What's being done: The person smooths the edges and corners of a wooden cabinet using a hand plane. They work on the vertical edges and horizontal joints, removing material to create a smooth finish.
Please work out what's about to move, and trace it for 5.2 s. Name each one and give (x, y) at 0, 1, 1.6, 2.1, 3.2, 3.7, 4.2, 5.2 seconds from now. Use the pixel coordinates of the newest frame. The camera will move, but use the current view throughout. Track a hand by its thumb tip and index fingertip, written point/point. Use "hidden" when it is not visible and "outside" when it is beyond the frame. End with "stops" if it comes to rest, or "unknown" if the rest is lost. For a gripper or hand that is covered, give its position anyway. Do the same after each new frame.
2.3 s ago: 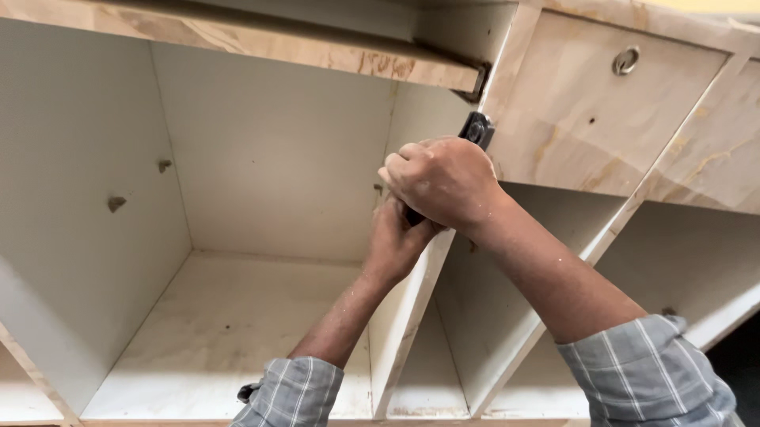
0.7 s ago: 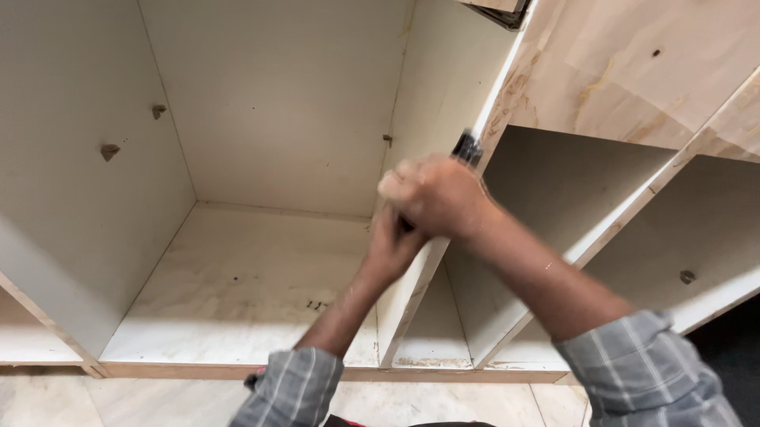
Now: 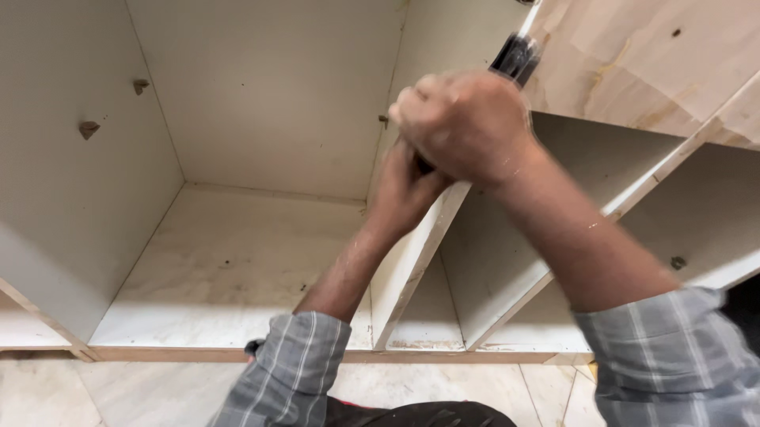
black and red hand plane: (475, 101) (490, 195) (544, 44) (522, 65) (504, 45) (476, 67) (457, 129) (463, 144)
left hand: (443, 179)/(431, 162) (468, 195)/(498, 186) (527, 102)/(513, 55) (533, 110)/(508, 60) (519, 68)/(493, 34) (500, 70)/(483, 66) (464, 169)/(446, 141) (474, 171)/(458, 139)
right hand: (421, 127)/(436, 136) (445, 202)/(509, 175) (526, 19)/outside unknown

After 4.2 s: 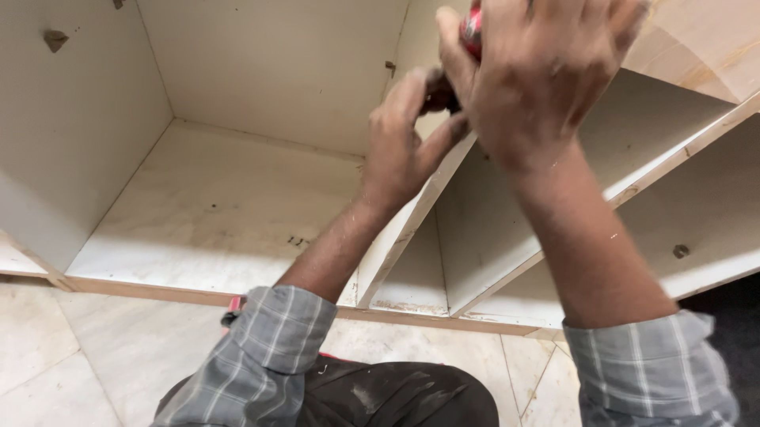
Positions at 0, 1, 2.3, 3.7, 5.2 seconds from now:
black and red hand plane: (463, 65) (469, 87) (404, 263) (468, 206) (466, 213)
left hand: (467, 120)/(448, 80) (478, 122)/(463, 80) (394, 292)/(393, 271) (438, 274)/(433, 247) (394, 262)/(386, 238)
right hand: (476, 35)/(507, 21) (493, 62)/(516, 52) (381, 266)/(396, 250) (480, 232)/(474, 222) (459, 209)/(478, 195)

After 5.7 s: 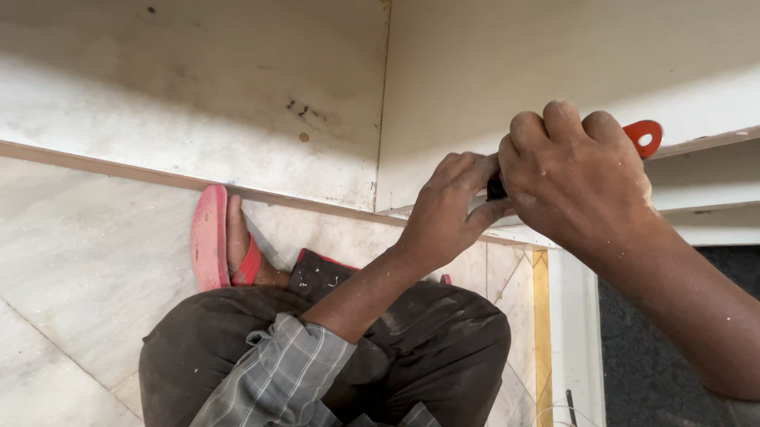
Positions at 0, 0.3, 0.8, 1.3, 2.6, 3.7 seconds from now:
black and red hand plane: (564, 164) (530, 192) (593, 174) (466, 202) (578, 202) (450, 235)
left hand: (511, 205)/(500, 168) (469, 210)/(471, 182) (522, 215)/(518, 188) (431, 230)/(429, 208) (506, 237)/(504, 210) (428, 256)/(429, 237)
right hand: (518, 163)/(548, 164) (489, 181)/(515, 182) (514, 181)/(566, 167) (433, 210)/(441, 205) (546, 224)/(555, 205) (431, 245)/(436, 241)

